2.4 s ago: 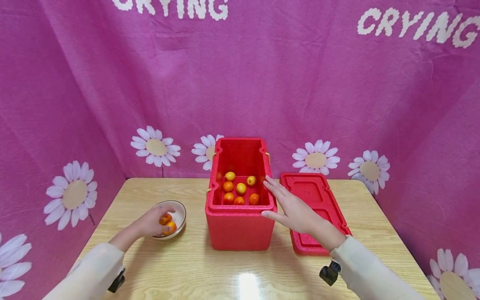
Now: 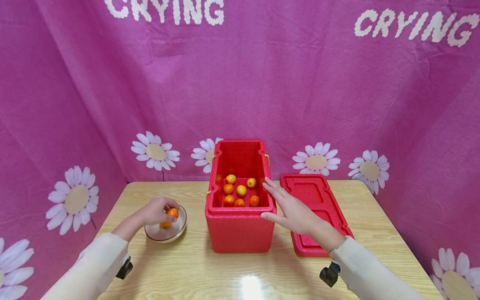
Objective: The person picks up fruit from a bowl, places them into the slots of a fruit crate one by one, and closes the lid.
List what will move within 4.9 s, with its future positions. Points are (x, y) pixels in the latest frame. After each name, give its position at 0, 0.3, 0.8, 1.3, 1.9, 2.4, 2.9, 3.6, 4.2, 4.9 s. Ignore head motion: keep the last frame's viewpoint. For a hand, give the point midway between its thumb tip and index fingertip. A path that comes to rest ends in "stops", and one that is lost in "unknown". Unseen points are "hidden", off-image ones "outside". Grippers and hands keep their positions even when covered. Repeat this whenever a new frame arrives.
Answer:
small orange fruit: (173, 213) (173, 208) (175, 201) (181, 194) (188, 187) (195, 179) (205, 170) (227, 155) (242, 159) (242, 172)
left hand: (184, 212) (185, 207) (186, 201) (191, 194) (198, 188) (205, 181) (214, 171) (236, 155) (250, 158) (251, 171)

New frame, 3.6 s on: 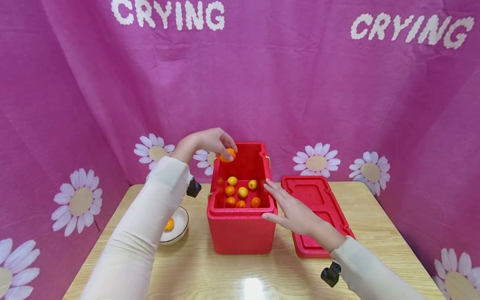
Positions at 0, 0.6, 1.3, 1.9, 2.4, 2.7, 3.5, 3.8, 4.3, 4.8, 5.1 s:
small orange fruit: (228, 155) (243, 159) (242, 172) (241, 204) stops
left hand: (237, 156) (251, 159) (252, 172) (255, 165) (248, 163) (231, 170) (190, 201) (183, 212) (178, 216) (177, 219) (179, 224)

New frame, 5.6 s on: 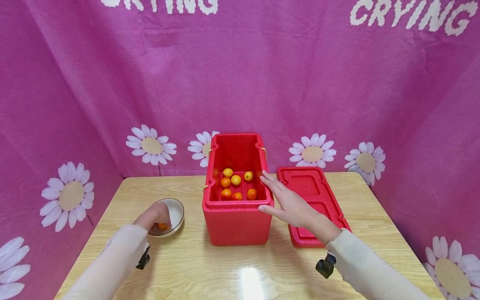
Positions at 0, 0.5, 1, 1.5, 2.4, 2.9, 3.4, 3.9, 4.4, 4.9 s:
small orange fruit: (162, 224) (168, 221) (167, 217) (168, 209) (187, 187) (197, 180) (207, 170) (220, 159) (235, 156) (244, 158)
left hand: (174, 223) (177, 221) (177, 216) (178, 208) (198, 187) (208, 179) (217, 169) (232, 158) (247, 154) (254, 157)

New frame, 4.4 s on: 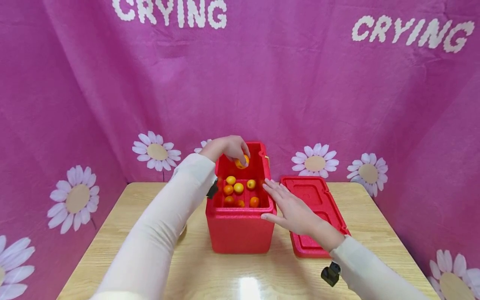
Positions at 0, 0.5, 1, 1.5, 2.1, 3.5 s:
small orange fruit: (241, 162) (250, 164) (249, 170) (240, 192) stops
left hand: (251, 161) (257, 165) (255, 170) unknown

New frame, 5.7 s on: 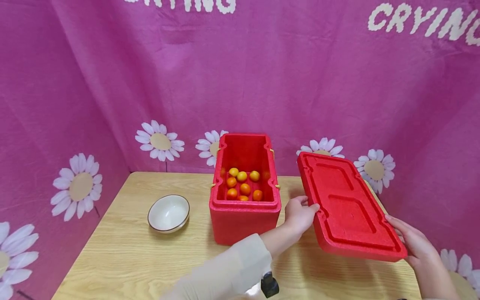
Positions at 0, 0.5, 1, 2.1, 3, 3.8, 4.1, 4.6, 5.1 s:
red foam crate lid: (344, 201) (330, 188) (295, 177) (250, 132) (257, 152) (249, 166) (247, 165) stops
left hand: (314, 199) (298, 185) (261, 174) (212, 147) (215, 149) (218, 166) stops

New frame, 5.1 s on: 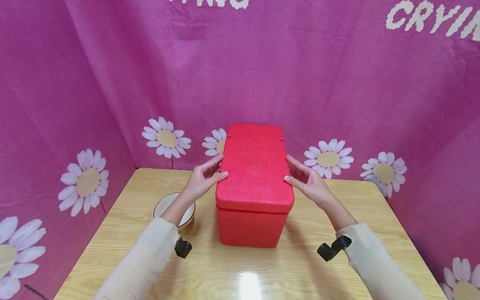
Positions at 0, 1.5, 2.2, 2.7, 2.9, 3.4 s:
left hand: (229, 164) (233, 177) (233, 180) (232, 174) (231, 159) (240, 142)
right hand: (287, 167) (278, 181) (278, 183) (278, 180) (276, 164) (275, 146)

